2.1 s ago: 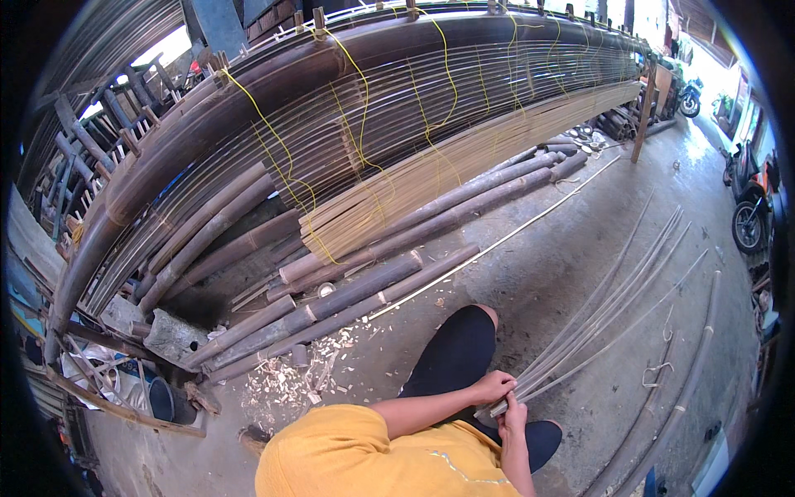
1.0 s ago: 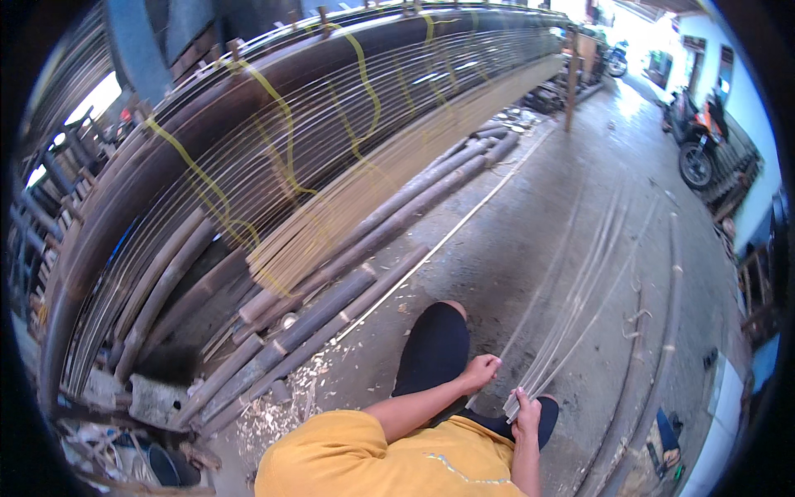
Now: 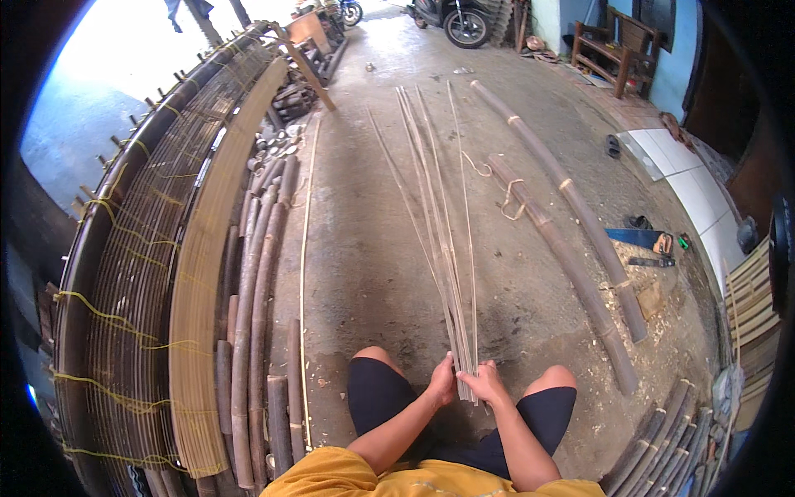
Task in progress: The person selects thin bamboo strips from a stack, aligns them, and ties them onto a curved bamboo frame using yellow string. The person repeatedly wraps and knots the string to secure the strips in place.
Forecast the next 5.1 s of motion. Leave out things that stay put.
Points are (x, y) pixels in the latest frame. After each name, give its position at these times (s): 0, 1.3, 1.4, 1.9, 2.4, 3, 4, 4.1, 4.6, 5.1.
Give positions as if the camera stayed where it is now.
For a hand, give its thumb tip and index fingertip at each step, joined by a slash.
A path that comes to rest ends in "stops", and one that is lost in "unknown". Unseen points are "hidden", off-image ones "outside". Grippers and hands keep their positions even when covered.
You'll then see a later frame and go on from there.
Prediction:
thin bamboo strip: (468, 230) (541, 206) (555, 206) (608, 201) (517, 199) (520, 208) (525, 197) (530, 192) (487, 225) (476, 192)
thin bamboo strip: (445, 230) (520, 214) (530, 220) (542, 206) (501, 206) (507, 213) (503, 209) (509, 210) (478, 225) (469, 212)
thin bamboo strip: (425, 248) (410, 232) (407, 237) (423, 234) (442, 230) stops
thin bamboo strip: (437, 230) (506, 223) (514, 229) (530, 206) (491, 204) (501, 213) (439, 245) (442, 246) (448, 250) (445, 231)
thin bamboo strip: (434, 236) (473, 240) (475, 238) (478, 238) (464, 225) (476, 245) stops
left hand: (451, 353)/(464, 355) (421, 348)/(424, 351) (420, 344)/(422, 348) (435, 358)/(434, 361) (435, 362)/(434, 365) (451, 369)/(443, 365) (459, 356)/(462, 358) (456, 360)/(459, 363) (452, 371)/(451, 372) (445, 326)/(437, 325)
right hand: (458, 374)/(467, 368) (561, 345)/(560, 355) (567, 351)/(565, 359) (583, 382)/(584, 383) (556, 343)/(558, 349) (558, 329)/(559, 336) (562, 338)/(563, 355) (573, 333)/(573, 351) (548, 347)/(550, 365) (549, 331)/(551, 333)

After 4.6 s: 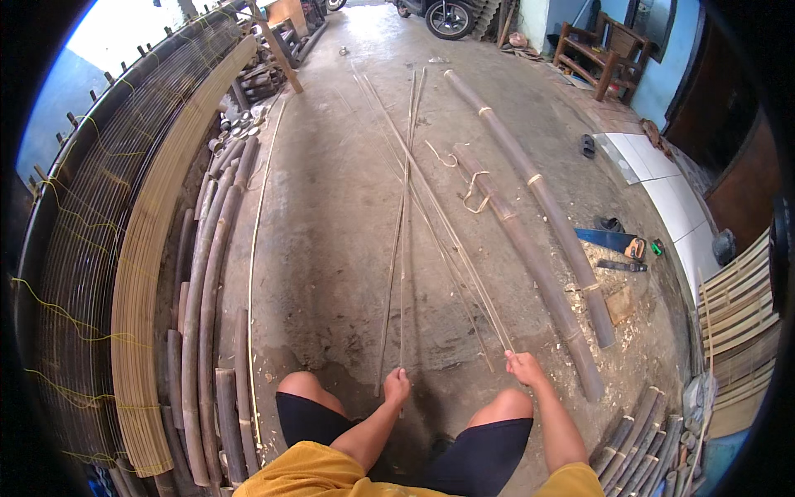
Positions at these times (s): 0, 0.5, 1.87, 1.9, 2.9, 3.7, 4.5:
thin bamboo strip: (447, 217) (436, 181) (112, 156) (113, 150) (179, 46) (194, 36) (200, 22)
thin bamboo strip: (437, 217) (435, 200) stops
thin bamboo strip: (405, 242) (399, 221) (441, 164) (441, 164) (441, 164) hidden hidden
left hand: (405, 371)/(404, 372) (394, 325)/(387, 323) unknown
right hand: (509, 351)/(510, 371) (509, 337)/(512, 339) (157, 105)/(165, 115) (162, 94)/(170, 104) (289, 15)/(288, 20) (232, 12)/(231, 15) outside/(233, 2)

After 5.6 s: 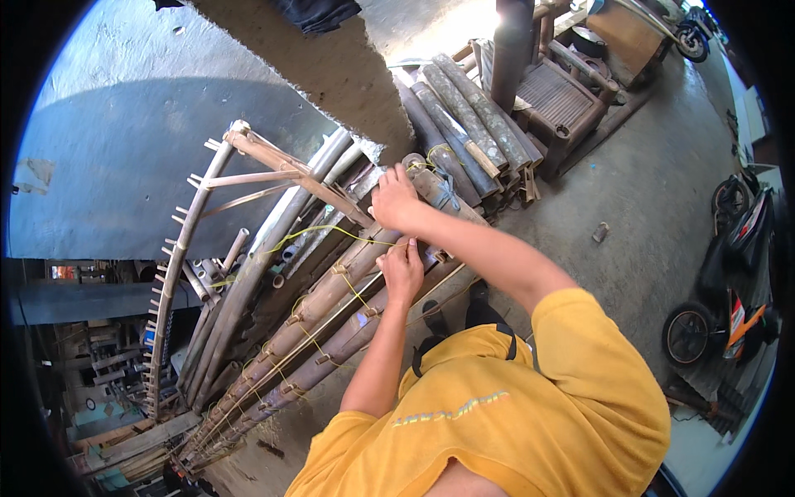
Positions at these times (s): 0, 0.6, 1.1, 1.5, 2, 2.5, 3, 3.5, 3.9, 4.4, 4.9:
yellow string: (373, 240) (377, 241) (361, 305) stops
yellow string: (356, 293) (356, 293) (356, 293) (356, 293) (304, 317) (325, 349) (316, 335) stops
yellow string: (313, 340) (313, 340) (313, 340) (313, 340) (313, 340) (313, 340) (313, 340) (314, 341) (304, 365) (283, 371) (283, 371)
left hand: (413, 243)/(412, 241) (408, 243)/(409, 241) (360, 182)/(364, 181) (286, 273)/(282, 264) (324, 332)/(320, 326) (308, 327)/(317, 326) (268, 318)/(269, 311) (290, 360)/(293, 355) (271, 354)/(278, 351) (243, 358)/(246, 350) (263, 381)/(268, 376)
right hand: (359, 218)/(374, 209) (345, 216)/(363, 224) (436, 316)/(450, 314) (382, 365)/(380, 353) (277, 354)/(293, 354) (336, 390)/(355, 389) (314, 403)/(313, 401) (253, 350)/(270, 341) (300, 412)/(315, 413) (279, 425)/(280, 423) (231, 371)/(245, 370)

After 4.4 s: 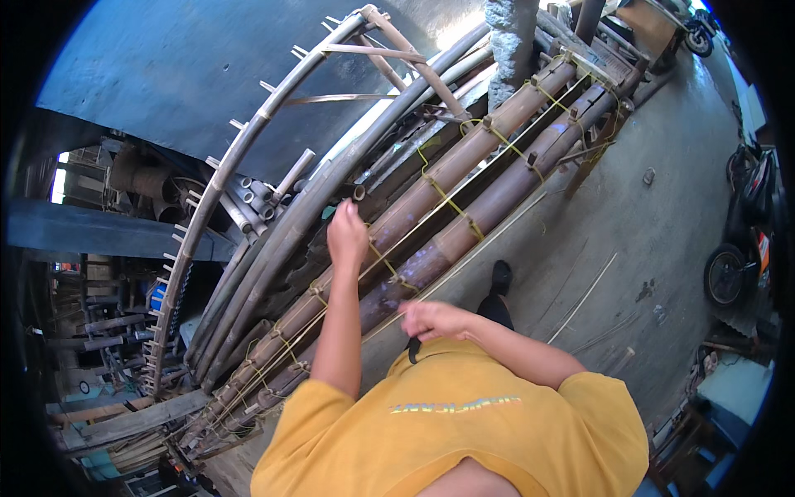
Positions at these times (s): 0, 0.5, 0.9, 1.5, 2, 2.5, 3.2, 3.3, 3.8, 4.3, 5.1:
yellow string: (388, 267) (358, 281) (384, 264) (372, 267) stops
yellow string: (320, 298) (320, 298) (320, 298) (329, 315) (276, 315) (326, 325) (326, 313) stops
yellow string: hidden (285, 346) (285, 346) (285, 346) (285, 346) (285, 346) (281, 347) (267, 346) (292, 355) stops
left hand: (361, 208)/(359, 205) (379, 254)/(381, 253) (349, 220)/(360, 224) (333, 301)/(329, 293) (331, 302)/(334, 297) (306, 255)/(308, 251) (297, 333)/(299, 327) (296, 335)/(300, 329) (265, 300)/(271, 296) (273, 370)/(270, 362) (240, 342)/(249, 338)
right hand: (405, 322)/(401, 324) (337, 228)/(354, 234) (399, 321)/(417, 325) (358, 315)/(351, 323) (307, 333)/(321, 335) (341, 381)/(342, 372) (255, 326)/(275, 319) (254, 336)/(271, 337) (312, 396)/(324, 393) (274, 386)/(269, 389) (285, 410)/(296, 410)

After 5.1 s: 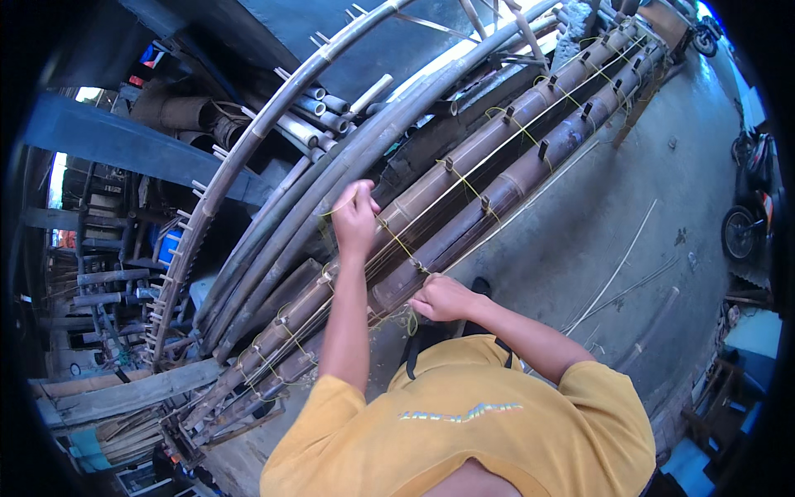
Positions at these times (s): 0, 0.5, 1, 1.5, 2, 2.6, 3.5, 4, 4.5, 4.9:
yellow string: (400, 242) (461, 181) (461, 181) (461, 181) (461, 181) (461, 181) hidden hidden hidden hidden
yellow string: (329, 283) (329, 283) (303, 293) (338, 302) stops
yellow string: hidden (261, 354) (261, 354) (261, 354) (272, 360) (287, 366) (302, 341) stops
yellow string: hidden hidden (264, 367) (264, 367) (264, 367) (264, 367) (256, 357) (277, 379) (281, 360) (272, 368)
left hand: (364, 190)/(373, 191) (327, 285)/(328, 279) (340, 292)/(341, 286) (310, 243)/(317, 243) (300, 334)/(300, 328) (299, 331)/(305, 329) (281, 360)/(280, 355) (275, 357)/(281, 356) (243, 312)/(250, 310) (266, 381)/(265, 375)
right hand: (413, 305)/(427, 307) (383, 319)/(373, 321) (285, 278)/(305, 282) (364, 361)/(376, 356) (312, 351)/(306, 357) (304, 386)/(321, 384) (246, 379)/(251, 384) (283, 409)/(295, 408) (298, 409)/(300, 405) (237, 395)/(240, 395)

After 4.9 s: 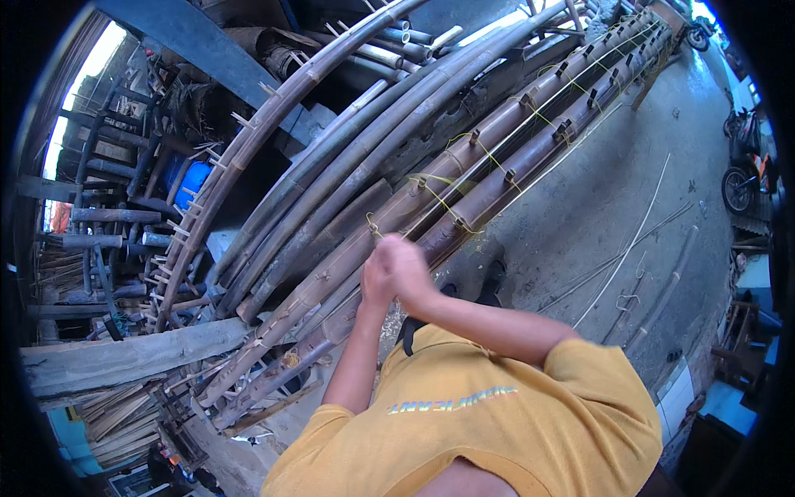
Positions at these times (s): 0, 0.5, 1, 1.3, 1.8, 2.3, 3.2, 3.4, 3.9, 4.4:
thin bamboo strip: (627, 252) (627, 252) (627, 252) (627, 252) (623, 253) (645, 241) (644, 54) (634, 72) (656, 118) (632, 40)
yellow string: (375, 232) (341, 256) (369, 265) hidden hidden hidden hidden hidden hidden hidden
left hand: (395, 255)/(390, 250) (390, 253)/(389, 251) (361, 195)/(354, 196) (561, 151)/(557, 149) (603, 292)/(601, 286) (605, 290)/(600, 285) (590, 99)/(579, 104) (549, 101)/(534, 107) (561, 63)/(552, 83) (536, 88)/(533, 103)
right hand: (381, 248)/(375, 259) (380, 287)/(394, 290) (451, 250)/(450, 274) (596, 251)/(588, 257) (609, 274)/(607, 277) (629, 268)/(628, 271) (612, 80)/(604, 81) (608, 97)/(598, 103) (672, 85)/(669, 96) (641, 41)/(638, 44)

